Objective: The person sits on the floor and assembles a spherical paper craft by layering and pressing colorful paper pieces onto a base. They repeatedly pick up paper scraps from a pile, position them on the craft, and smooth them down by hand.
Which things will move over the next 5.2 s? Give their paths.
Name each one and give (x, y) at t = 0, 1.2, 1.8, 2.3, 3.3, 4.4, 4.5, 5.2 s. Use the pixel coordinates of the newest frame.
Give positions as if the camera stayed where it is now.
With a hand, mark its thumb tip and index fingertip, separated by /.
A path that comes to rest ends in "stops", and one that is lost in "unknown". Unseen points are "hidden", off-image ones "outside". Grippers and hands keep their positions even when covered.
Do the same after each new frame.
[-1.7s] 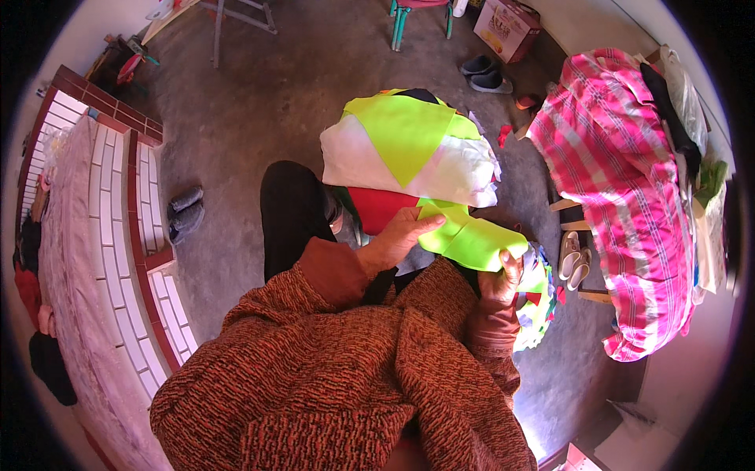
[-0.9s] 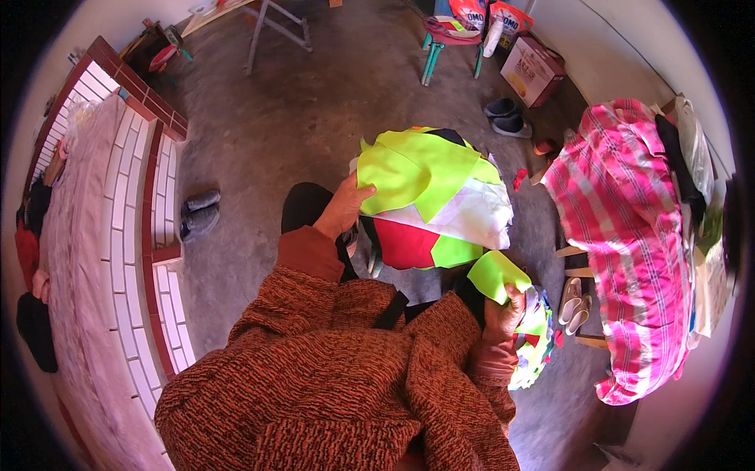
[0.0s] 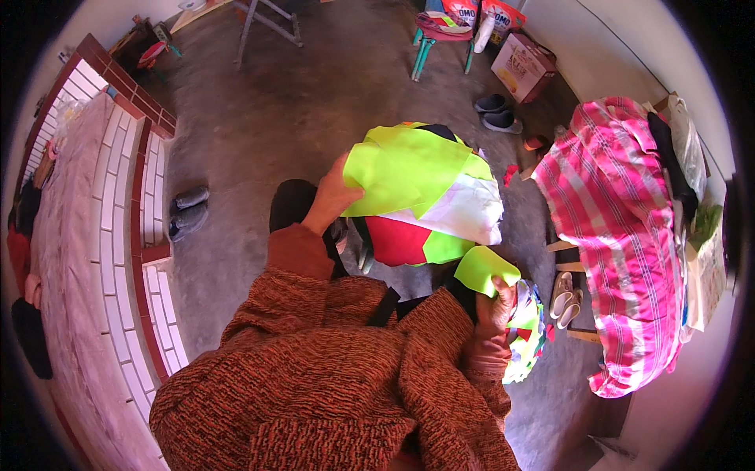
large neon green fabric piece: (387, 177) (401, 163) stops
small neon green fabric piece: (485, 271) (472, 185) stops
left hand: (361, 189)/(353, 153) (419, 211)/(417, 180) (407, 204)/(409, 174) (399, 198)/(402, 170) (443, 231)/(454, 196) stops
right hand: (497, 279)/(501, 261) (480, 196)/(501, 175) (429, 206)/(450, 177) (511, 284)/(519, 276) (489, 375)/(485, 376) (484, 368)/(477, 371) (480, 368)/(474, 372) (480, 376)/(479, 372)

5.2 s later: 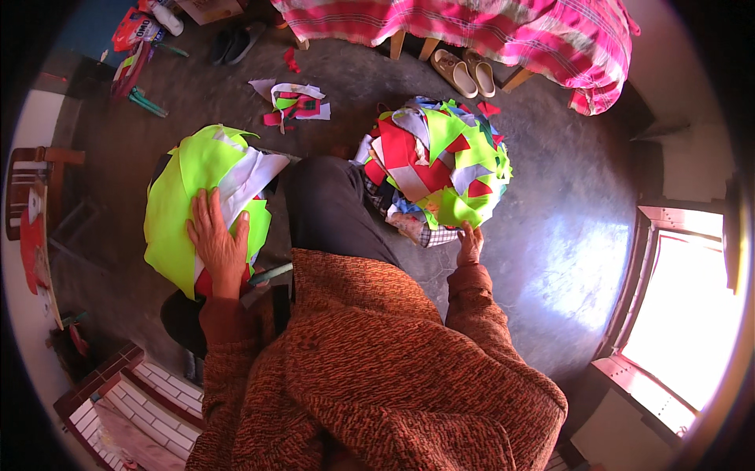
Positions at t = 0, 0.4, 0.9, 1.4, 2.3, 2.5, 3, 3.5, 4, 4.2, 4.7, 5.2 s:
pointed neon green fabric piece: (462, 207) (504, 184) (433, 147) (278, 275) (253, 278) (269, 282) (267, 293) (160, 299) (190, 278) (176, 284) (195, 288) (165, 323)
wide neon green fabric piece: hidden hidden hidden hidden (245, 233) (270, 222) (284, 225) (291, 244) stops
left hand: (244, 214)/(215, 190) (247, 212)/(217, 189) (249, 213)/(219, 192) (277, 238)/(273, 216) (242, 241)/(243, 220) (263, 244)/(265, 221) (259, 242)/(264, 233) (128, 273)/(147, 245) (197, 260)/(192, 249) (185, 260)/(181, 248) (200, 267)/(188, 265) (195, 273)/(163, 273)
right hand: (467, 221)/(465, 216) (527, 194)/(523, 186) (482, 141)/(457, 109) (292, 264)/(279, 248) (279, 232)/(276, 214) (276, 245)/(276, 216) (282, 231)/(279, 226) (284, 220)/(283, 215) (289, 215)/(288, 210) (288, 216)/(287, 209) (282, 219)/(282, 212) (285, 214)/(284, 204)

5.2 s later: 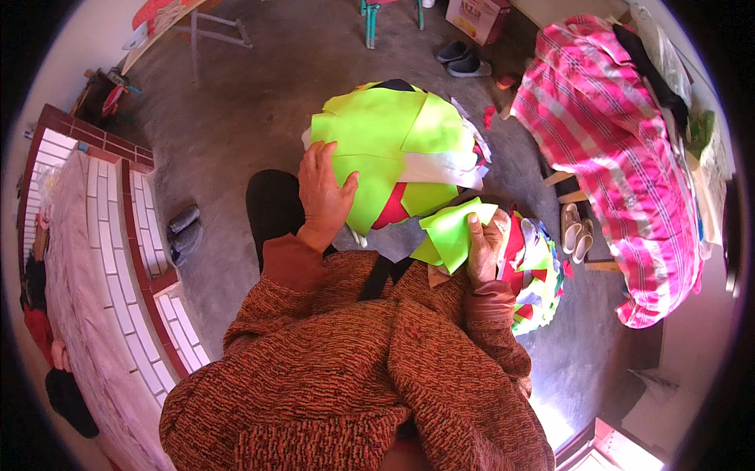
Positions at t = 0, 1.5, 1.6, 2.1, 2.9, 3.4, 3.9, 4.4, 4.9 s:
wide neon green fabric piece: (452, 234) (463, 121) (474, 115) (442, 152) (432, 162) stops
peach floral fabric piece: (499, 226) (484, 230) (486, 229) (485, 230) (486, 228) (484, 229) (484, 228) (485, 229) (472, 231)
left hand: (355, 175)/(337, 145) (412, 91)/(420, 82) (426, 91)/(436, 83) (410, 166)/(404, 149) (418, 197)/(399, 167) (411, 204)/(388, 166) (411, 210)/(386, 171) (406, 211)/(384, 167) (433, 236)/(432, 217)
right hand: (473, 216)/(470, 210) (442, 220)/(443, 226) (443, 220)/(444, 226) (444, 220)/(445, 224) (447, 220)/(446, 223) (447, 220)/(447, 223) (446, 220)/(446, 223) (445, 221)/(446, 222) (452, 235)/(458, 225)

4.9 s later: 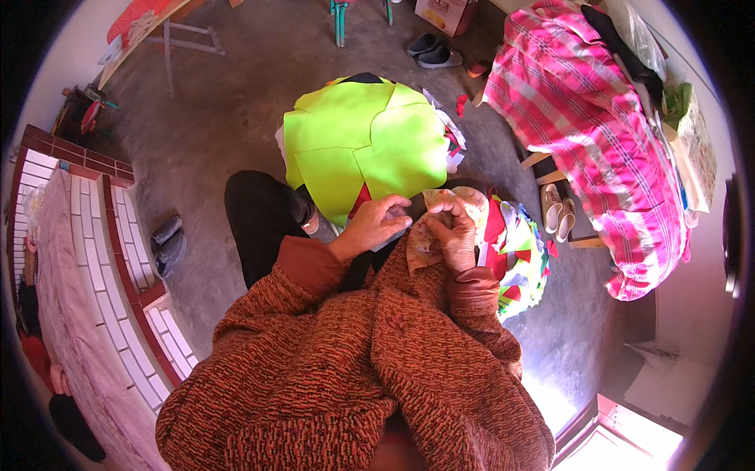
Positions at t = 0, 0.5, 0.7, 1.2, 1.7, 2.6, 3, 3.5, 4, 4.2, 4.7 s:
peach floral fabric piece: (448, 214) (449, 213) (451, 214) (430, 219) (432, 214) (430, 206) (423, 191) (375, 112) (367, 112) (365, 116) (355, 104)
left hand: (410, 223)/(408, 204) (425, 239)/(430, 207) (419, 217)/(426, 199) (400, 195)/(405, 182) (396, 188)/(407, 181) (381, 176)/(395, 166) (354, 157)/(371, 148) (305, 98)/(324, 94) (321, 111)/(314, 95) stops
right hand: (429, 220)/(433, 209) (426, 230)/(420, 205) (423, 238)/(422, 210) (490, 214)/(488, 203) (498, 216)/(491, 213) (487, 214)/(484, 212) (506, 202)/(506, 201) (487, 107)/(491, 109) (447, 102)/(450, 98) (448, 103)/(449, 97) (410, 111)/(417, 80)

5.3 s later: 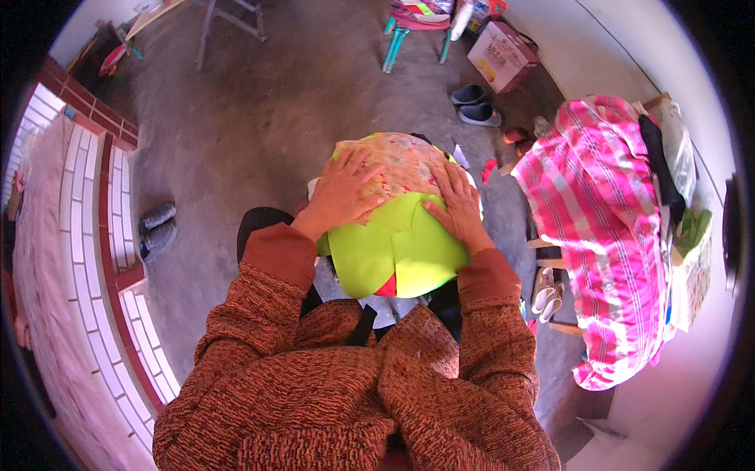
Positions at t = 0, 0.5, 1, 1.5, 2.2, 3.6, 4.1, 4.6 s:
pale lavender fabric piece: hidden hidden (506, 296) (506, 296) (504, 295) (518, 346) (536, 325) (441, 346)
left hand: (377, 199)/(381, 165) (360, 187)/(369, 157) (431, 230)/(446, 199) (432, 236)/(444, 201) (432, 242)/(436, 202) (436, 232)/(450, 202) (443, 236)/(449, 208) (461, 303)/(470, 320)
right hand: (425, 205)/(438, 168) (500, 328)/(496, 326) (425, 354)/(420, 355) (467, 328)/(476, 327) (487, 309)/(497, 314) (533, 367)/(530, 355) (559, 324)/(554, 305) (468, 343)/(453, 315)

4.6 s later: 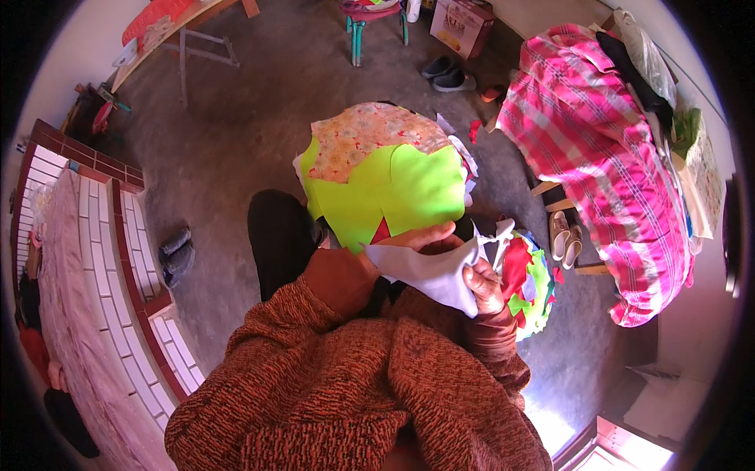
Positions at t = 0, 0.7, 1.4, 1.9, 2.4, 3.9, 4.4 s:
pale lavender fabric piece: (431, 268) (432, 267) (435, 275) (433, 263) (408, 221) (388, 201) (382, 200)
left hand: (449, 232)/(468, 252) (439, 260)/(453, 247) (450, 251)/(458, 258) (439, 226)/(446, 219) (368, 160)/(371, 151) (296, 174)/(292, 167) (363, 199)/(349, 170)
right hand: (467, 271)/(448, 249) (490, 252)/(459, 233) (490, 239)/(470, 228) (431, 300)/(430, 245) (442, 278)/(443, 264) (461, 173)/(470, 145) (393, 212)/(404, 176)

